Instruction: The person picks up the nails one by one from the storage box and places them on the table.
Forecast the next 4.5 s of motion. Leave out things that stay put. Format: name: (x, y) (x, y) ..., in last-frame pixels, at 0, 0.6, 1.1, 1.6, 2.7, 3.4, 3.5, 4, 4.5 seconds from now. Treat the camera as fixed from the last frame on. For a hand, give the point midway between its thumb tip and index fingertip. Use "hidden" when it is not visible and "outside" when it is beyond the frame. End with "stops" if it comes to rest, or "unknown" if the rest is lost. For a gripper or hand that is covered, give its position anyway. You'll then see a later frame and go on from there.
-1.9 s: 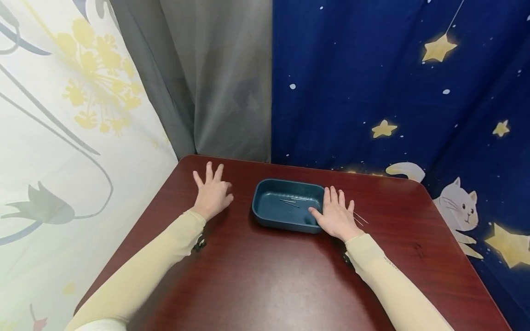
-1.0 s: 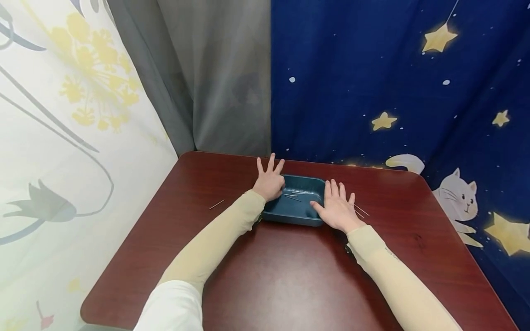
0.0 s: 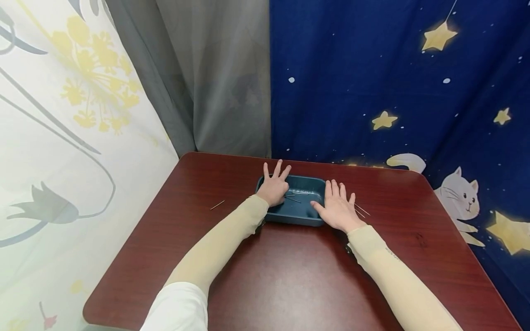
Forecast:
thin silver nail: (293, 200) (287, 194) (283, 191) (271, 186) (226, 201) (220, 207) stops
left hand: (279, 199) (275, 198) (272, 197) (258, 193) (215, 208) (210, 210) (211, 208) (242, 191) (285, 185)

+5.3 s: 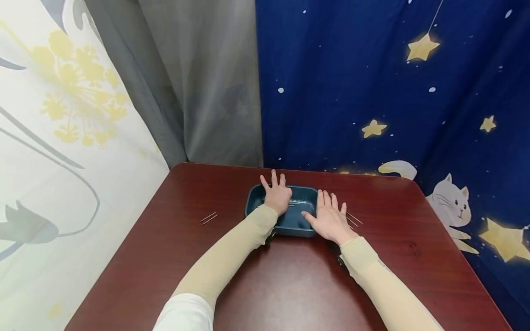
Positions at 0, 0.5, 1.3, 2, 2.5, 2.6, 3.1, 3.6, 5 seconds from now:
thin silver nail: (293, 203) (292, 205) (283, 202) (276, 201) (264, 196) (260, 195) (240, 200) (220, 215) hidden
left hand: (282, 197) (283, 205) (276, 204) (264, 206) (252, 202) (248, 202) (228, 207) (208, 221) (224, 209)

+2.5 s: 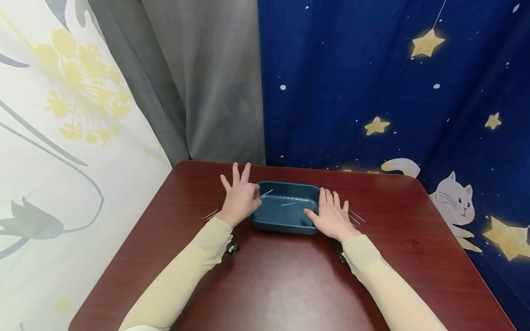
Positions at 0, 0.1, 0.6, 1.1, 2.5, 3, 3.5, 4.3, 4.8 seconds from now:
thin silver nail: (266, 193) (262, 192) (242, 197) (222, 212) hidden (214, 220) stops
left hand: (253, 200) (249, 199) (230, 204) (210, 218) (227, 206) (270, 198) (286, 203) (289, 206) (294, 204)

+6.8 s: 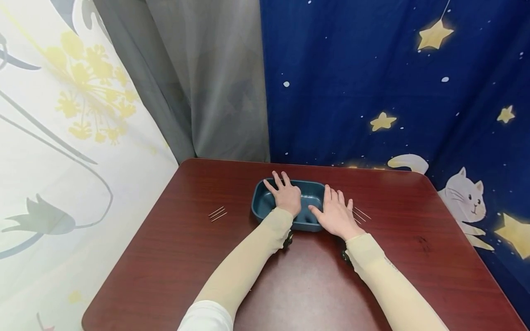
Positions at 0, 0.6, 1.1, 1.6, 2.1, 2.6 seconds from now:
thin silver nail: hidden hidden hidden (264, 188) (230, 203) (223, 219)
left hand: (292, 195) (286, 202) (275, 202) (255, 195) (220, 209) (213, 225)

